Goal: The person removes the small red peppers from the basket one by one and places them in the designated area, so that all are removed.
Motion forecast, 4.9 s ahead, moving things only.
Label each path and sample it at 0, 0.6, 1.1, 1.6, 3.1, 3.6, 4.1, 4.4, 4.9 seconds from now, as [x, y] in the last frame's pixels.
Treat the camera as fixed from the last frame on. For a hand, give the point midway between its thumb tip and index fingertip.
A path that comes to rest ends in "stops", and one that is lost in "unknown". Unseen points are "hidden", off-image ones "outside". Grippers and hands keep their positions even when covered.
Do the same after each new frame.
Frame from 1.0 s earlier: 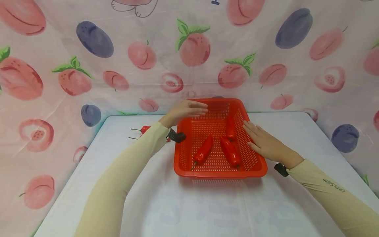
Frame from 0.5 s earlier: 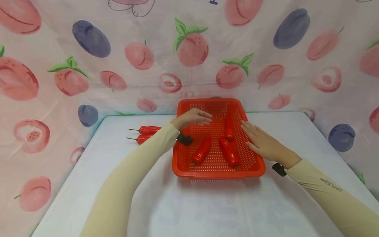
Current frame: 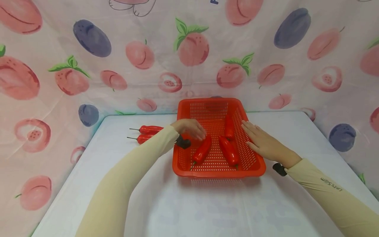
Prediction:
small red pepper: [203, 150] [203, 150] [205, 152] [207, 153] [207, 153] [208, 148] [208, 144] stops
left hand: [206, 135] [204, 143] [205, 146] [205, 150] [208, 151] [208, 144] stops

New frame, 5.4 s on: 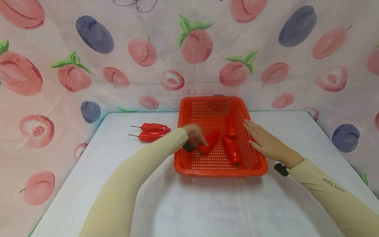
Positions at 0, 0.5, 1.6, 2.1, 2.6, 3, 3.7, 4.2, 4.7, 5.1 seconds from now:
small red pepper: [210, 143] [211, 137] [212, 114] [197, 106] [177, 109] [164, 114] [154, 131] [150, 138] [150, 143] [150, 146]
left hand: [207, 142] [207, 139] [208, 118] [192, 113] [175, 116] [160, 121] [150, 134] [146, 140] [146, 145] [146, 147]

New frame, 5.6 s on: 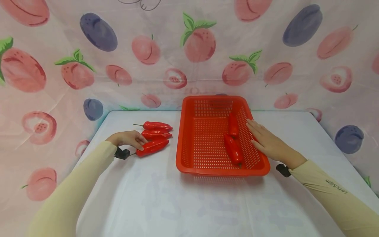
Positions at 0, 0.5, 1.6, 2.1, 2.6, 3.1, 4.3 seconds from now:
left hand: [148, 147] [149, 146] [149, 142] [145, 136] [144, 121] [157, 113] [218, 119]

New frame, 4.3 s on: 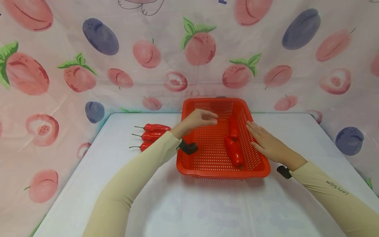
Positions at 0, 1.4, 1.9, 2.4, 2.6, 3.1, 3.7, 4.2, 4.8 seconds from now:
small red pepper: [234, 152] [234, 152] [234, 152] [237, 152] [237, 151] [239, 150] stops
left hand: [218, 121] [228, 150] [229, 148] [232, 148] [234, 149] [237, 152] [239, 151] stops

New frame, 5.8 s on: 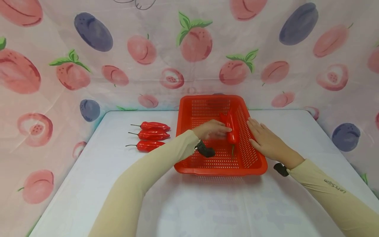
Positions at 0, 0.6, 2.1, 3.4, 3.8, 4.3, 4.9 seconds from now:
small red pepper: [233, 128] [224, 118] [155, 109] [151, 153] [152, 162] [152, 164] [151, 159]
left hand: [232, 130] [220, 118] [154, 113] [150, 155] [151, 162] [151, 163] [149, 158]

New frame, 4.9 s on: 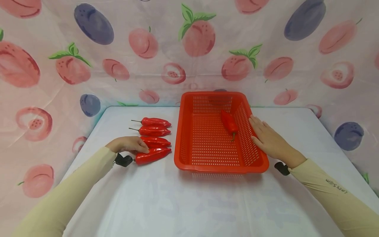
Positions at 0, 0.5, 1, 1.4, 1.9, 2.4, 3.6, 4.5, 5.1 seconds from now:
left hand: [150, 154] [149, 152] [144, 156] [141, 153] [140, 148] [139, 140] [173, 110] [212, 103] [224, 109]

